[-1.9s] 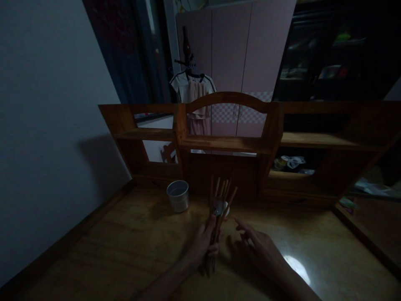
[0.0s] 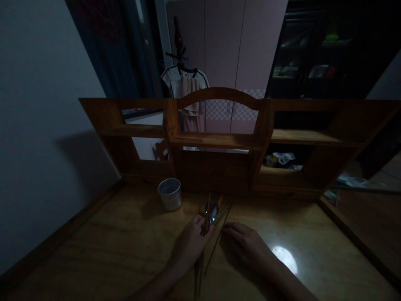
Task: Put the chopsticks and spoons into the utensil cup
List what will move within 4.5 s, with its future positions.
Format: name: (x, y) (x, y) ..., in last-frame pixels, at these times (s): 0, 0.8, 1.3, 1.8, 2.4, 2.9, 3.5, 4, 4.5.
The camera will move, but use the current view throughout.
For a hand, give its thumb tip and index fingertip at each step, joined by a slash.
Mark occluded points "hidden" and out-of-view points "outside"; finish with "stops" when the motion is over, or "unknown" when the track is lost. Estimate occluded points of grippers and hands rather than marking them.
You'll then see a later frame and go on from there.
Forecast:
grey utensil cup: (170, 194) (170, 194) (170, 194) (170, 194) (170, 194) (170, 194) (170, 193) (178, 193) (229, 246)
large metal spoon: (211, 221) (210, 222) (210, 220) (210, 220) (210, 219) (215, 226) (214, 231) stops
left hand: (212, 226)/(211, 228) (213, 229)/(212, 218) (212, 224)/(213, 210) (211, 225)/(209, 207) (210, 226)/(209, 224) (214, 230)/(214, 227) (181, 196)/(152, 189) (186, 199)/(169, 189) (220, 246)/(224, 219)
right hand: (232, 240)/(222, 232) (232, 242)/(221, 231) (231, 241)/(221, 231) (233, 240)/(221, 229) (232, 238)/(221, 228) (232, 238)/(221, 229) (232, 237)/(222, 230) (235, 233)/(226, 224) (224, 253)/(227, 218)

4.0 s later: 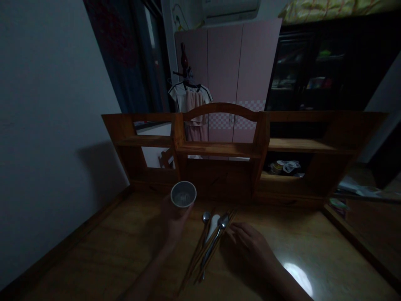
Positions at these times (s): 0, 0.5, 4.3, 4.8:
grey utensil cup: (183, 198) (231, 250) (255, 220) (255, 220)
left hand: (190, 204)/(175, 195) (223, 251)/(226, 223) unknown
right hand: (237, 238)/(228, 229) (227, 257)/(229, 222) outside (227, 253)/(226, 258)

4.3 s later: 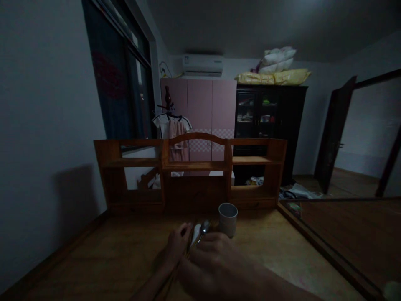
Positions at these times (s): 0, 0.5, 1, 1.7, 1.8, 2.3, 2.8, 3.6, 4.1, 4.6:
large metal spoon: (200, 235) (200, 235) (203, 233) (201, 233) (198, 229) (196, 232) (194, 227) (190, 225) stops
right hand: (188, 264)/(193, 269) (207, 248)/(207, 253) unknown

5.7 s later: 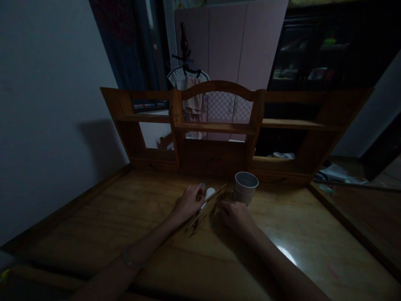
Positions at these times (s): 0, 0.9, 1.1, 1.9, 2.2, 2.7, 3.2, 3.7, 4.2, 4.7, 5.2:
bunch of wooden chopsticks: (207, 207) (208, 204) (208, 205) (209, 204) (209, 201) (211, 197) (211, 195) (211, 195) (211, 196) (223, 195) (224, 190)
left hand: (205, 196)/(205, 196) (211, 211)/(207, 212) (210, 211)/(207, 212) (211, 204)/(209, 205) (210, 199)/(210, 201) (212, 198)/(210, 200) (212, 197)/(209, 199) (211, 198)/(209, 198) (211, 200)/(209, 200) (218, 207)/(216, 205) (219, 205)/(219, 204)
right hand: (223, 208)/(218, 207) (222, 209)/(218, 207) (223, 208)/(219, 208) (228, 203)/(227, 207) (228, 204)/(226, 207) (227, 205)/(222, 205) (227, 206)/(221, 205) (227, 206)/(220, 205) (227, 206)/(221, 205) (225, 196)/(222, 201) (224, 196)/(221, 187)

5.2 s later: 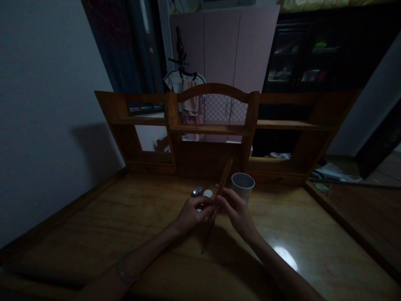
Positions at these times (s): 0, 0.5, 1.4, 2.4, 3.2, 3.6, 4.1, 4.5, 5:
large metal spoon: (196, 192) (196, 192) (188, 193) (181, 198) stops
bunch of wooden chopsticks: (220, 191) (224, 207) (227, 209) (225, 194) (221, 192) stops
wooden chopstick: hidden hidden (202, 210) (215, 201) (216, 194) hidden hidden hidden hidden
left hand: (216, 207)/(216, 206) (206, 202)/(208, 195) (208, 205)/(206, 208) (219, 212)/(219, 210) stops
right hand: (220, 198)/(217, 189) (223, 197)/(222, 192) (225, 197)/(222, 193) (225, 199)/(222, 185) (222, 200)/(217, 189) (219, 200)/(214, 199) (219, 199)/(219, 208) stops

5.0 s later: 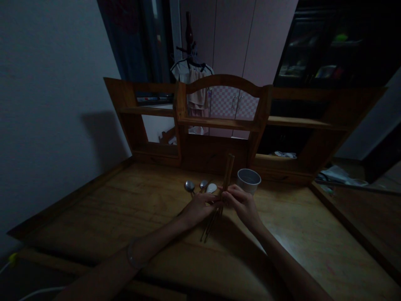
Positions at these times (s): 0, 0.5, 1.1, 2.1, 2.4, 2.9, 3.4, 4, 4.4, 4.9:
bunch of wooden chopsticks: (226, 185) (226, 185) (225, 184) (217, 182) (220, 182) (216, 177) (207, 172) (208, 174) (210, 174) (211, 175)
wooden chopstick: hidden hidden hidden (218, 184) (224, 183) (236, 182) (217, 211) (213, 214) (215, 213) (225, 211)
wooden chopstick: (212, 222) (212, 222) (212, 222) (212, 222) (212, 222) (212, 222) (212, 222) (212, 222) (213, 220) (222, 214)
left hand: (223, 204)/(226, 201) (224, 204)/(229, 201) (223, 205)/(228, 202) (219, 196)/(221, 199) (221, 199)/(224, 200) (217, 192)/(218, 191) (210, 184)/(211, 188) (212, 185)/(212, 189) stops
right hand: (226, 194)/(223, 200) (226, 194)/(225, 203) (226, 195)/(225, 203) (227, 192)/(221, 188) (223, 194)/(221, 194) (230, 190)/(230, 193) (213, 203)/(218, 211) (223, 201)/(224, 204) (220, 205)/(224, 200) (223, 211)/(228, 212)

